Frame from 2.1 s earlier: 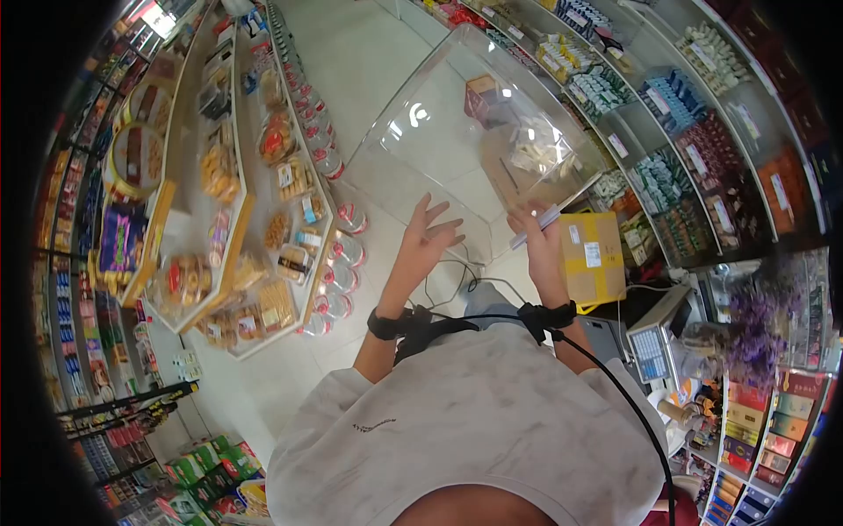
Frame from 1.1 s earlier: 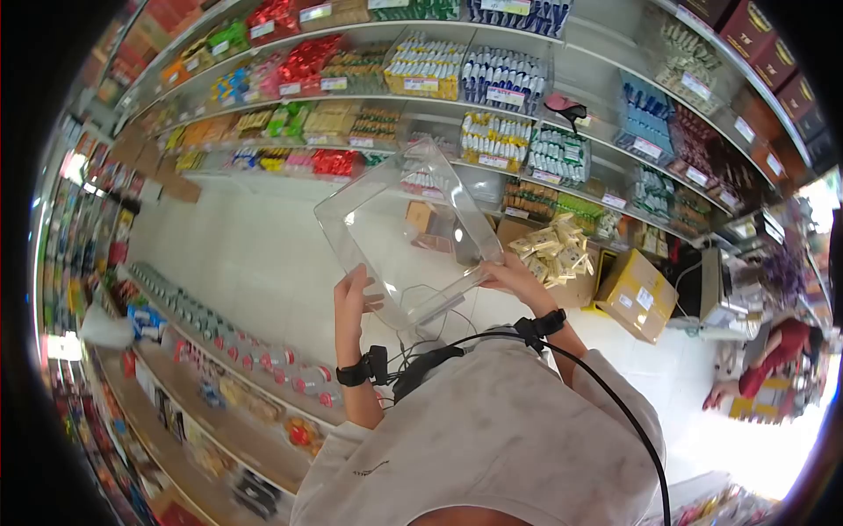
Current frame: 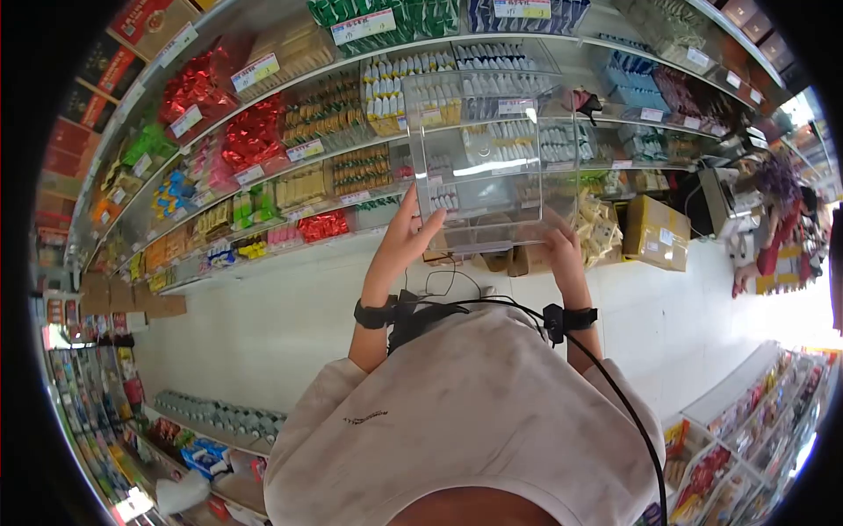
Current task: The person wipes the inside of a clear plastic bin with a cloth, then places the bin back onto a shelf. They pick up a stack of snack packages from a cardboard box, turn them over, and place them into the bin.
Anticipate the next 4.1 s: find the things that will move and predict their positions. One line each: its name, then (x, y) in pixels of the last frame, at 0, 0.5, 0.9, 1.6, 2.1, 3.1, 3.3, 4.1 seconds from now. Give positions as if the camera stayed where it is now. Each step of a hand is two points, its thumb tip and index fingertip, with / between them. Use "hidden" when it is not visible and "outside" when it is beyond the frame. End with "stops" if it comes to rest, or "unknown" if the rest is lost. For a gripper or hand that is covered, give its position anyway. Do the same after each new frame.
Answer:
clear plastic bin: (490, 164) (427, 183) (344, 226) (189, 401) (158, 397) (109, 340) (106, 334) (97, 301)
left hand: (443, 217)/(425, 181) (368, 204)/(365, 180) (295, 276)/(300, 270) (202, 440)/(210, 438) (166, 425)/(176, 425) (110, 362)/(117, 363) (106, 354)/(112, 355) (92, 319)/(96, 318)
right hand: (547, 231)/(543, 212) (507, 234)/(510, 215) (459, 180)/(454, 155) (112, 458)/(110, 462) (86, 384)/(86, 392) (66, 357)/(68, 359) (71, 348)/(72, 348) (102, 292)/(104, 290)

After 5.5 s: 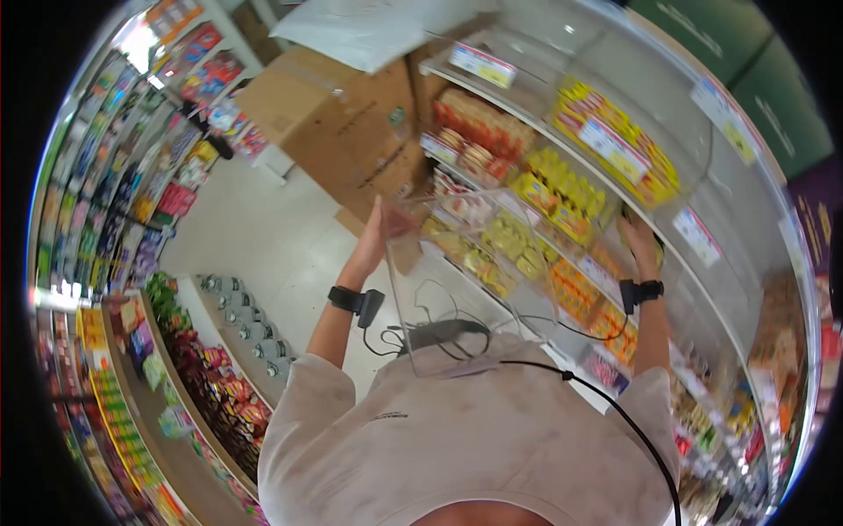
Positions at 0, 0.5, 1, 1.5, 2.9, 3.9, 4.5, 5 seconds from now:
clear plastic bin: (472, 280) (448, 279) (453, 283) (469, 296) (431, 313) (433, 321) (439, 328) (441, 335)
yellow cloth with black trim: (640, 230) (628, 219) (621, 241) (559, 244) (476, 350) (496, 330) (408, 286) (493, 285)
left hand: (379, 198)/(411, 216) (364, 212)/(401, 218) (379, 205)/(418, 215) (394, 200)/(428, 215) (354, 235)/(389, 241) (357, 239)/(388, 242) (364, 232)/(396, 235) (365, 241)/(400, 245)
right hand: (622, 219)/(628, 210) (627, 233)/(639, 216) (617, 260)/(635, 238) (562, 283)/(569, 239) (464, 365)/(450, 351) (490, 369)/(477, 365) (403, 296)/(391, 295) (489, 310)/(484, 303)

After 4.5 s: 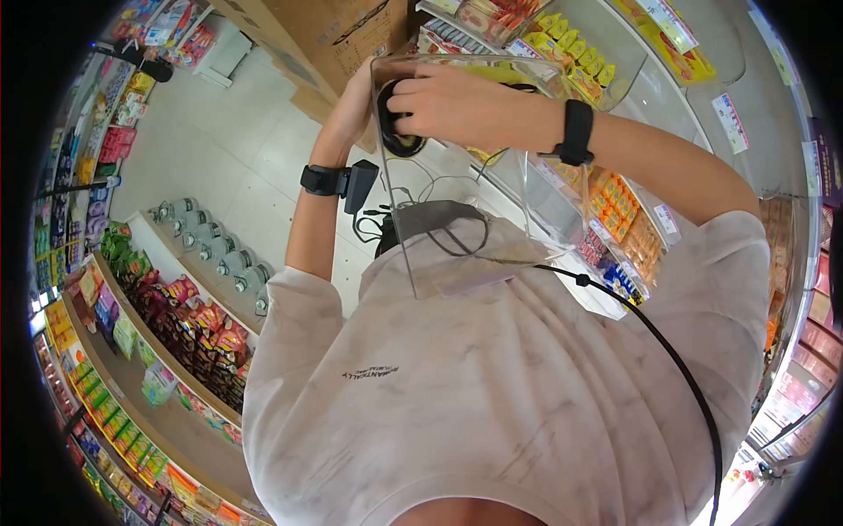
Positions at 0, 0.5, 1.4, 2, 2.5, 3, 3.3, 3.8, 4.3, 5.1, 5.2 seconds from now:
clear plastic bin: (474, 171) (485, 174) (506, 180) (492, 173) (480, 173) (480, 174) (484, 168) (478, 179) (483, 183) (489, 184) (495, 176)
yellow cloth with black trim: (428, 121) (518, 132) (468, 262) (455, 133) (444, 131) (439, 231) (493, 213) (453, 157) (505, 202) (474, 220) (509, 211)
left hand: (376, 53)/(415, 59) (388, 53)/(426, 66) (422, 43)/(452, 67) (409, 34)/(456, 57) (409, 33)/(442, 45) (402, 33)/(445, 53) (401, 28)/(452, 54) (410, 33)/(454, 63) (401, 39)/(445, 67) (393, 42)/(434, 58) (396, 44)/(429, 55)
right hand: (434, 125)/(417, 126) (529, 152)/(523, 144) (440, 278)/(434, 264) (420, 98)/(416, 84) (421, 111)/(427, 100) (429, 246)/(436, 232) (491, 221)/(487, 205) (447, 178)/(432, 171) (513, 247)/(502, 239) (479, 261)/(458, 256) (517, 250)/(500, 243)

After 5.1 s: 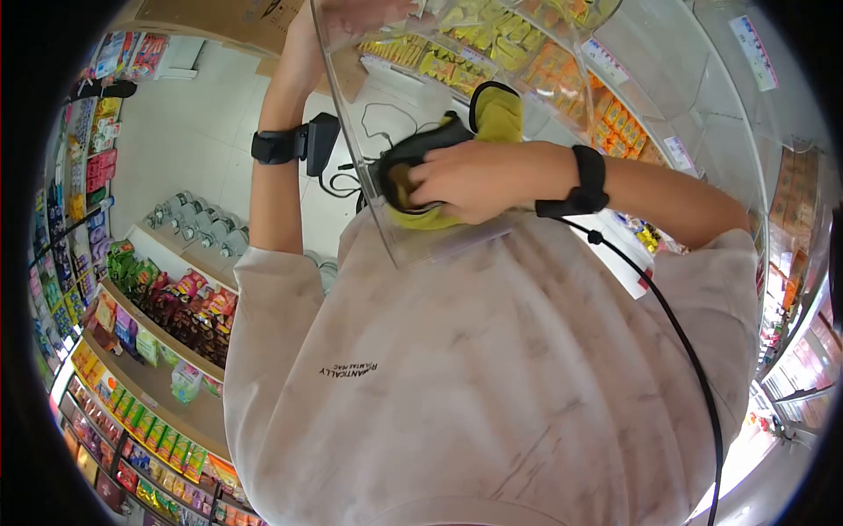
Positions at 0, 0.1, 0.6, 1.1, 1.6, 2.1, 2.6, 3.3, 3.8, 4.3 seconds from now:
clear plastic bin: (454, 121) (457, 111) (478, 101) (472, 92) (473, 101) (469, 94) (469, 100) (478, 107) (474, 116) (472, 118)
yellow cloth with black trim: (441, 164) (483, 147) (429, 34) (508, 55) (437, 41) (454, 179) (395, 79) (505, 39) (503, 184) (437, 218)
left hand: outside/(365, 0) (312, 1)/outside outside outside outside outside outside outside outside outside
right hand: (452, 208)/(429, 205) (497, 190)/(477, 184) (423, 73)/(383, 74) (540, 94)/(515, 85) (464, 66)/(458, 47) (443, 203)/(430, 172) (355, 50)/(366, 22) (518, 32)/(496, 20) (517, 199)/(510, 188) (406, 230)/(407, 212)

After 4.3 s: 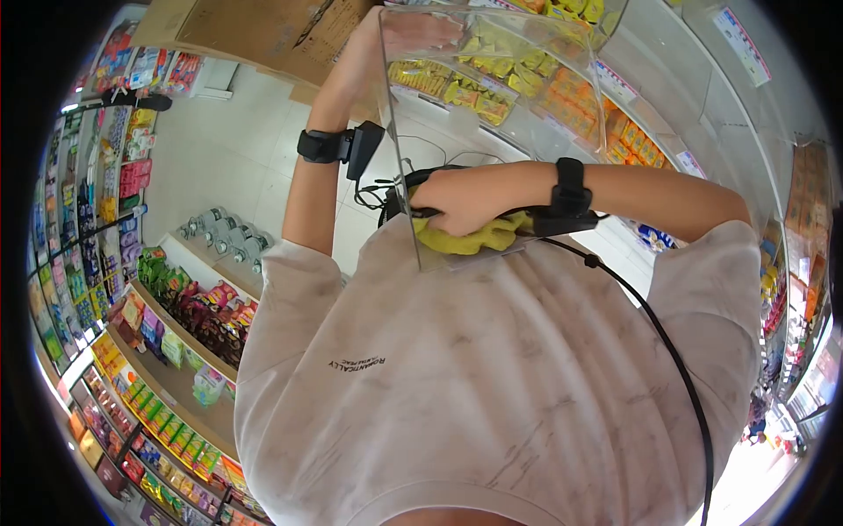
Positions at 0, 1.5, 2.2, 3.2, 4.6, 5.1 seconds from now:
clear plastic bin: (490, 134) (494, 118) (485, 119) (489, 136) (456, 150) (476, 150)
yellow cloth with black trim: (461, 221) (489, 163) (529, 153) (575, 83) (483, 211) (635, 110)
left hand: (376, 11)/(423, 21) (374, 5)/(418, 16) (364, 15)/(394, 18) (387, 13)/(423, 18) (354, 58)/(373, 66) (388, 42)/(421, 51)
right hand: (434, 230)/(435, 216) (487, 161)/(475, 149) (550, 183)/(546, 176) (589, 104)/(579, 89) (477, 233)/(475, 212) (706, 109)/(695, 92)

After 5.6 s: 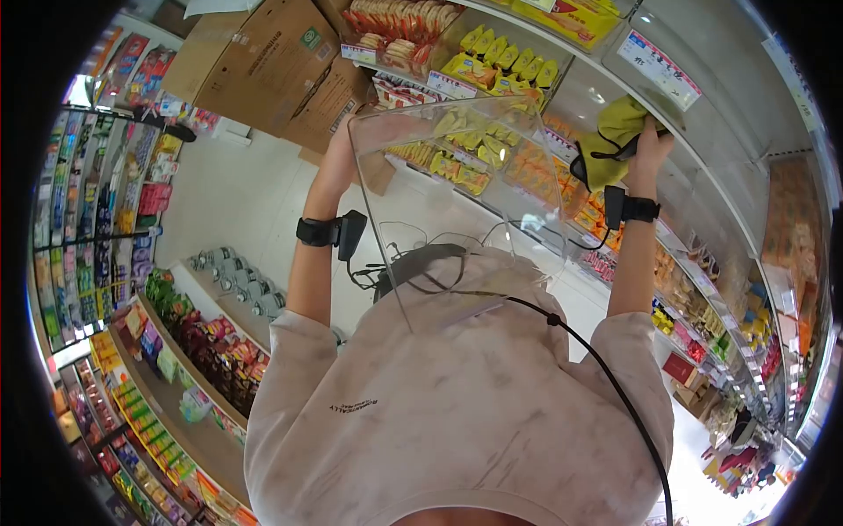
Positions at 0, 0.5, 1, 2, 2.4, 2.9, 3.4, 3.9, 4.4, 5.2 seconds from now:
clear plastic bin: (458, 210) (484, 216) (460, 214) (566, 367) (581, 436) (608, 465) (640, 482) (646, 498) (669, 496) (723, 454)
left hand: (347, 116)/(373, 117) (384, 119)/(398, 124) (373, 107)/(388, 109) outside outside outside outside outside outside (748, 491)/(749, 489)
right hand: (650, 112)/(659, 110) (627, 141)/(630, 131) (540, 255)/(535, 236) (573, 432)/(581, 417) (576, 477)/(577, 463) (584, 502)/(585, 489) (614, 505)/(614, 498) (625, 515)/(624, 510) (653, 510)/(652, 506) (710, 471)/(707, 467)

